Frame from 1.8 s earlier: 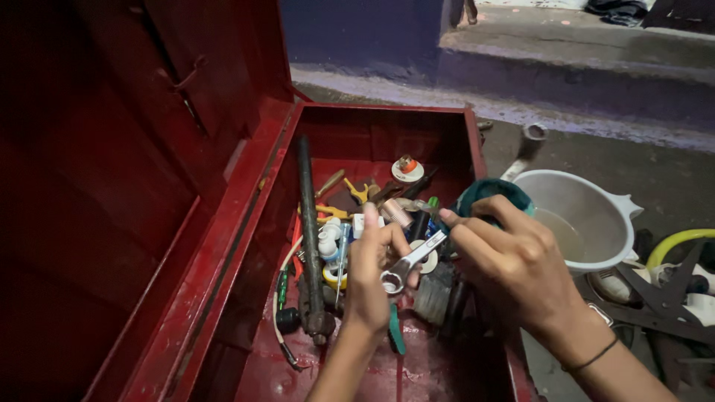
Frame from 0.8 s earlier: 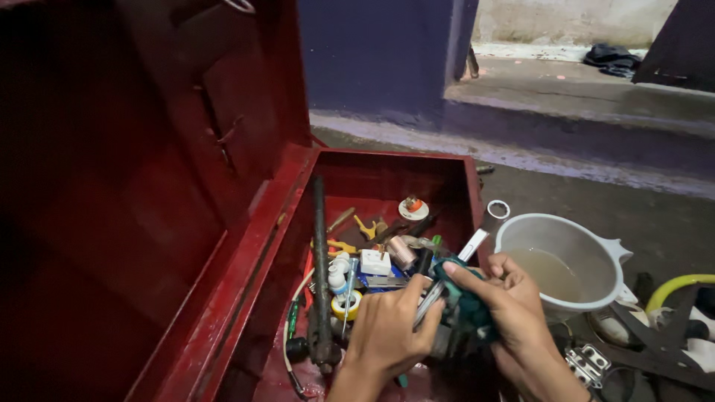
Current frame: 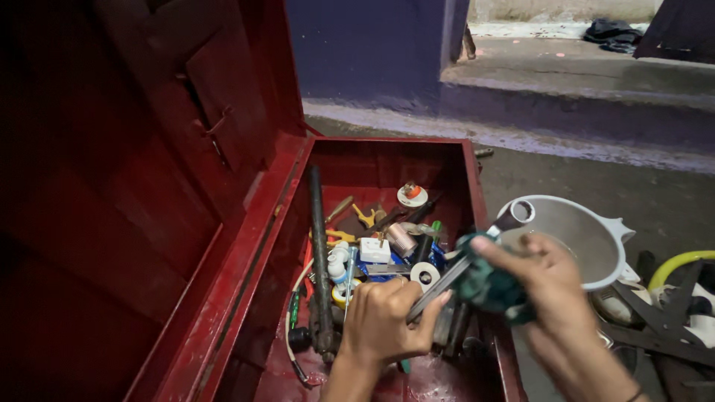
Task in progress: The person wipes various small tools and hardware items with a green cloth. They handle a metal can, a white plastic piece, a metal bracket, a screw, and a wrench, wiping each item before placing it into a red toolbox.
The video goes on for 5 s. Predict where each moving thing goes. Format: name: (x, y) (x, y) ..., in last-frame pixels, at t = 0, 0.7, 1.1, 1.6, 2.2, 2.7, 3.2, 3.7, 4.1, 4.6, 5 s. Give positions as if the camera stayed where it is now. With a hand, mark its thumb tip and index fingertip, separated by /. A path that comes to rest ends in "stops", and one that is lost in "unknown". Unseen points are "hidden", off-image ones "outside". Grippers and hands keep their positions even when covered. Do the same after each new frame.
silver ring wrench: (451, 276) (453, 283) (452, 284) (452, 285) (450, 285) (449, 286) (447, 287) (435, 268) stops
green cloth: (489, 283) (510, 274) (508, 260) (510, 258) (505, 266) (505, 268) (510, 271) (547, 274) (538, 290) (532, 297) (534, 295)
left hand: (440, 294)/(411, 310) (441, 300)/(412, 312) (440, 303)/(415, 314) (441, 303)/(412, 315) (436, 304)/(414, 310) (435, 306)/(411, 312) (433, 302)/(414, 311) (405, 280)/(405, 279) (405, 289)/(415, 271) (407, 285)/(417, 262) (407, 286)/(418, 256)
right hand: (484, 247)/(515, 245) (498, 239)/(528, 234) (490, 239)/(540, 194) (505, 234)/(511, 208) (505, 241)/(509, 224) (507, 242)/(509, 227) (510, 248)/(506, 225) (559, 243)/(553, 240) (543, 243)/(532, 254) (529, 250)/(509, 245) (532, 251)/(515, 253)

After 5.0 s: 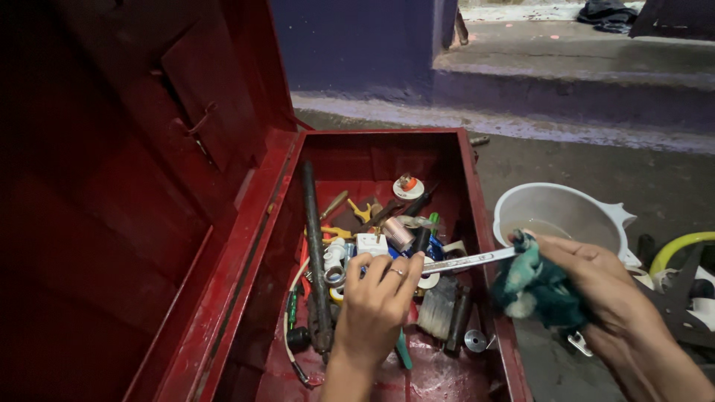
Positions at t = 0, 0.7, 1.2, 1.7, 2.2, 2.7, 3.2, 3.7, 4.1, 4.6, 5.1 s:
silver ring wrench: (436, 267) (437, 272) (435, 266) (348, 269) (328, 278) (343, 286) stops
green cloth: (536, 286) (545, 310) (527, 291) (527, 310) (564, 277) outside outside outside outside (498, 271) (508, 281)
long rusty flat metal strip: (673, 333) (673, 333) (673, 333) (673, 333) (673, 333) (673, 333) (673, 333) outside (643, 243) (560, 237) (563, 242)
left hand: (406, 283)/(416, 251) (408, 280)/(416, 247) (398, 277)/(409, 245) (341, 277)/(339, 262) (356, 274)/(338, 240) (597, 276)/(621, 240) (593, 322)/(583, 308) (648, 306)/(619, 305) (549, 241)/(531, 257) (446, 235)/(482, 271) (454, 247)/(493, 288)
right hand: (533, 241)/(515, 243) (529, 282)/(518, 273) (529, 247)/(532, 234) (515, 265)/(503, 258) (537, 270)/(535, 235) outside outside outside outside (511, 270)/(517, 256) (535, 305)/(506, 271)

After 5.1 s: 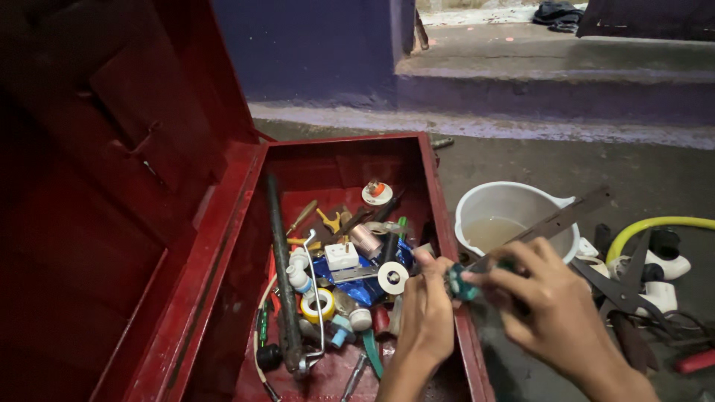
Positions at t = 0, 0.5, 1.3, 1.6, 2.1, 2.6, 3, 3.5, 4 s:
green cloth: (475, 281) (486, 284) (526, 262) (505, 286) (504, 286) (503, 284) (540, 258) (549, 258) (513, 273)
long rusty flat metal strip: (523, 240) (523, 239) (521, 231) (524, 235) (529, 238) (531, 240) (531, 247) (531, 248) (537, 244)
left hand: (421, 253)/(463, 289) (427, 254)/(461, 294) (466, 270)/(459, 282) (466, 273)/(458, 280) (466, 273)/(460, 280) (467, 275)/(461, 281) (465, 274)/(459, 284) (456, 271)/(453, 287) (444, 269)/(442, 279)
right hand: (502, 303)/(473, 273) (488, 290)/(481, 264) (517, 269)/(519, 243) (494, 293)/(495, 272) (491, 293)/(495, 271) (492, 290)/(499, 262) (529, 265)/(535, 240) (534, 261)/(545, 238) (503, 278)/(511, 252)

